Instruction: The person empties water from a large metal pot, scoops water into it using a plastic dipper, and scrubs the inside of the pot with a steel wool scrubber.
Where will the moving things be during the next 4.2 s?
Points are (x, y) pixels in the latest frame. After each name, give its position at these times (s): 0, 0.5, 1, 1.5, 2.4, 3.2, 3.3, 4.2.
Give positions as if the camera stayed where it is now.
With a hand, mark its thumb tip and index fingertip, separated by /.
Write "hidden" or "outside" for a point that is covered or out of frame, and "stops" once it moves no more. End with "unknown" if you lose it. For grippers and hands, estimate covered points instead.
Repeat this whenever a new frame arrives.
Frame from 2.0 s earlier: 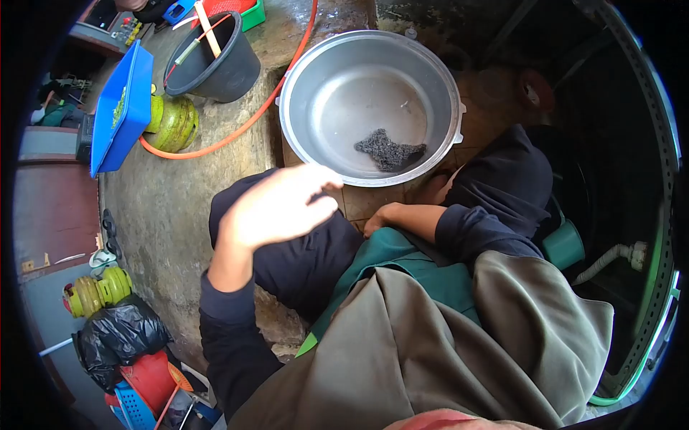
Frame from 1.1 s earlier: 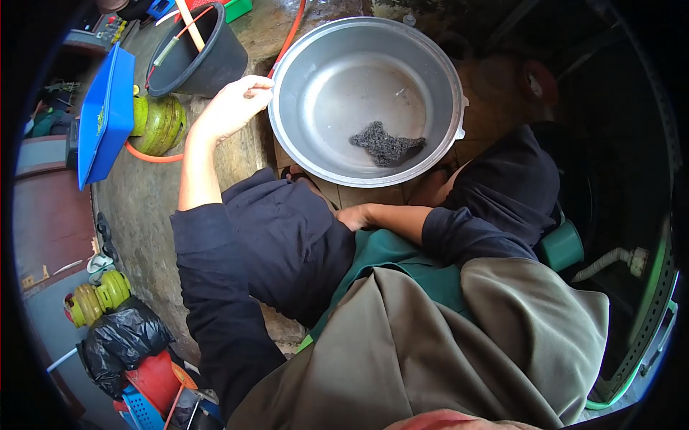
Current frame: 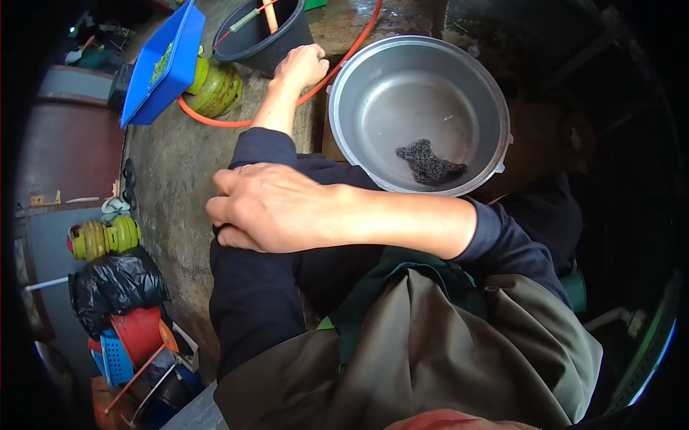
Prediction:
steel wool scrubber: (428, 164) (428, 164) (428, 164) (396, 126) (433, 150) (352, 123) (347, 107) (351, 80)
left hand: (323, 62)/(319, 54) (238, 12)/(243, 14) (338, 54)/(346, 42) (325, 92)/(321, 79) (307, 96)/(312, 81) (318, 99)/(324, 83) (317, 100)/(323, 85) (329, 103)/(334, 85)
right hand: (227, 242)/(228, 216) (284, 238)/(294, 216) (392, 145)/(396, 138) (402, 125)/(392, 121) (430, 154)/(435, 153) (344, 118)/(341, 103) (344, 111)/(341, 91) (349, 86)/(350, 71)

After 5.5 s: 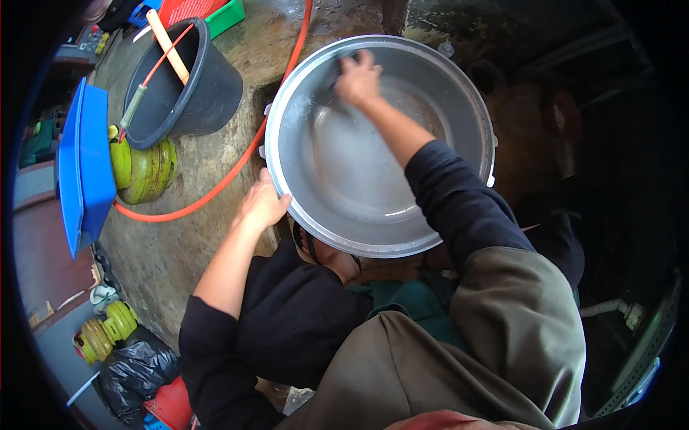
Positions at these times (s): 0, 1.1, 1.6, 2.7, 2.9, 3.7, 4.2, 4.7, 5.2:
steel wool scrubber: (342, 71) (422, 69) (420, 84) (391, 87) (390, 130) (299, 122) (286, 125) (415, 102) (347, 189)
right hand: (345, 79)/(346, 60) (412, 73)/(409, 63) (422, 96)/(422, 82) (389, 99)/(388, 89) (389, 142)/(393, 129) (297, 106)/(305, 97) (291, 142)/(287, 121) (414, 116)/(417, 105) (352, 201)/(334, 193)

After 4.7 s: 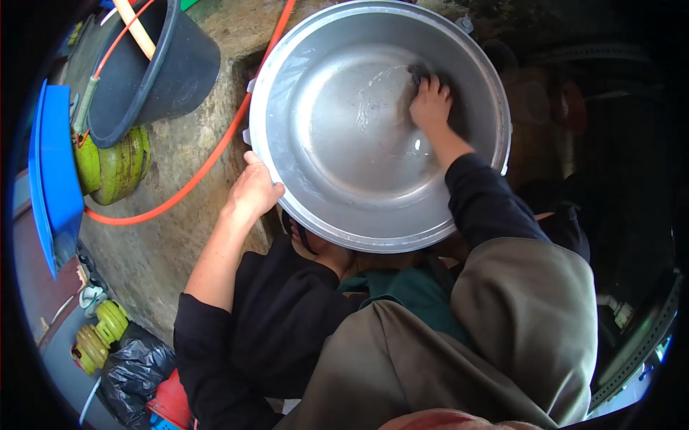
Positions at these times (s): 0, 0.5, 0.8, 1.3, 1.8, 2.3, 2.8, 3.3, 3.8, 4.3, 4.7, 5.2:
steel wool scrubber: (422, 77) (343, 173) (394, 147) (390, 237) (444, 206) (501, 123) (401, 189) (337, 157) (432, 140) (341, 124) (438, 151) (336, 124)
large metal pot: (380, 126) (382, 132) (382, 136) (384, 145) (392, 146) (396, 146) (391, 145) stops
left hand: (277, 184)/(255, 166) (279, 183)/(253, 162) (274, 180)/(250, 161) (265, 192)/(252, 164) (265, 203)/(262, 165) (275, 193)/(270, 171) (272, 184)/(266, 163) (273, 182)/(249, 142) (276, 180)/(254, 140) (279, 180)/(253, 138) (273, 177)/(253, 139) (269, 179)/(253, 139)
right hand: (420, 93)/(423, 81) (348, 186)/(328, 177) (387, 165)/(378, 149) (394, 236)/(371, 234) (452, 216)/(445, 210) (478, 153)/(475, 141) (406, 200)/(394, 199) (343, 170)/(329, 159) (425, 147)/(440, 128) (350, 140)/(339, 125) (437, 144)/(441, 139) (340, 129)/(337, 116)

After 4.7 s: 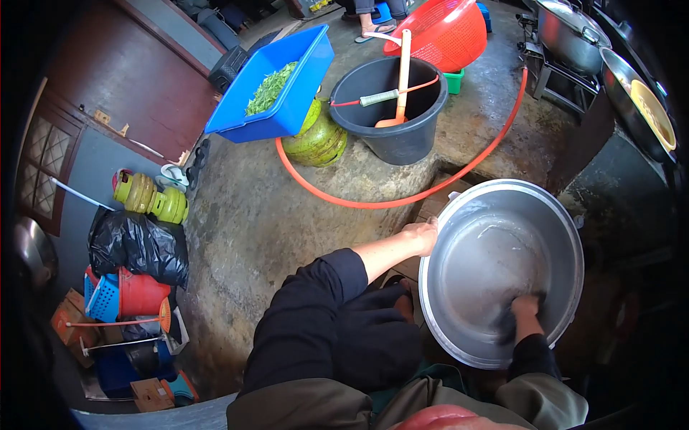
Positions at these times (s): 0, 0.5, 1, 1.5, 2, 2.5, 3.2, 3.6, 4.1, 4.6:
steel wool scrubber: (515, 310) (470, 247) (495, 324) (467, 241) (504, 312) (472, 238) (465, 287) (470, 259) (460, 225) (458, 214)
right hand: (517, 303)/(521, 302) (470, 252)/(474, 243) (501, 311)/(505, 310) (465, 252)/(469, 239) (512, 304)/(515, 305) (472, 247)/(473, 238) (456, 298)/(460, 296) (460, 278)/(469, 259) (457, 224)/(468, 209) (453, 220)/(461, 203)

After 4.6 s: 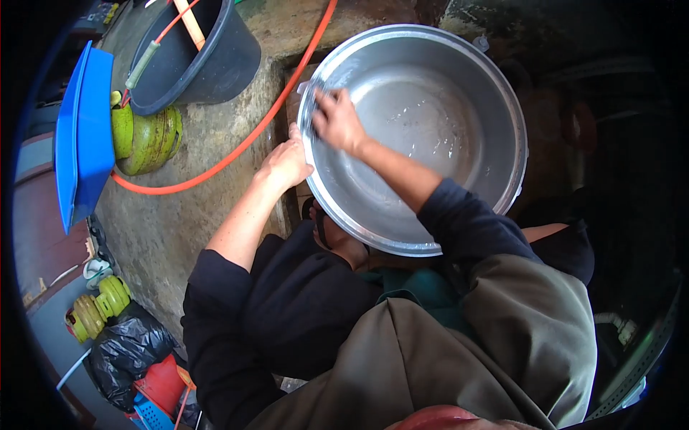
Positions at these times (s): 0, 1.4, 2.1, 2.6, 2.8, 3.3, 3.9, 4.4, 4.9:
steel wool scrubber: (319, 105) (508, 111) (483, 216) (481, 95) (470, 154) (470, 154) (400, 119) (439, 139) (468, 58)
right hand: (316, 115)/(315, 91) (505, 120)/(509, 111) (486, 193)/(492, 187) (478, 112)/(478, 100) (457, 171)/(465, 158) (465, 167)/(470, 158) (374, 124)/(362, 108) (435, 162)/(441, 143) (458, 75)/(456, 69)

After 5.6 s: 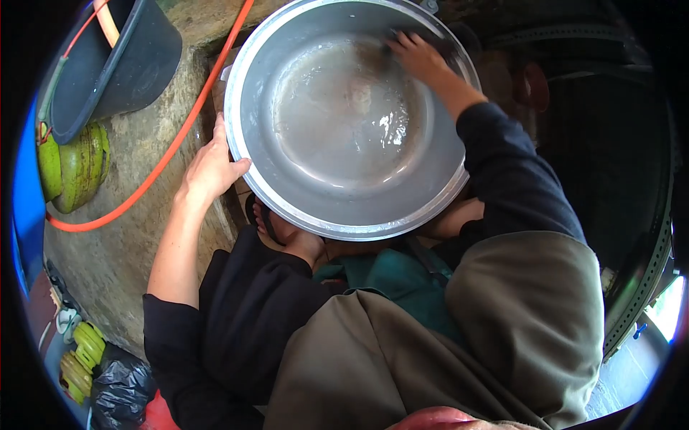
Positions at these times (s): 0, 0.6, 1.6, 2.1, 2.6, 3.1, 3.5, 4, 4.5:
steel wool scrubber: (398, 41) (330, 126) (339, 216) (330, 209) (305, 161) (298, 159) (246, 129) (263, 99) (311, 187)
left hand: (241, 163)/(217, 113) (244, 164)/(220, 113) (240, 156)/(219, 108) (239, 152)/(217, 110) (238, 156)/(215, 112) (236, 154)/(216, 112) (232, 147)/(213, 113) (239, 160)/(213, 113) (240, 159)/(214, 111)
right hand: (403, 56)/(393, 44) (315, 145)/(300, 127) (346, 234)/(326, 216) (336, 232)/(318, 204) (313, 178)/(292, 167) (299, 174)/(284, 155) (239, 132)/(239, 109) (256, 56)/(271, 50) (286, 181)/(283, 160)

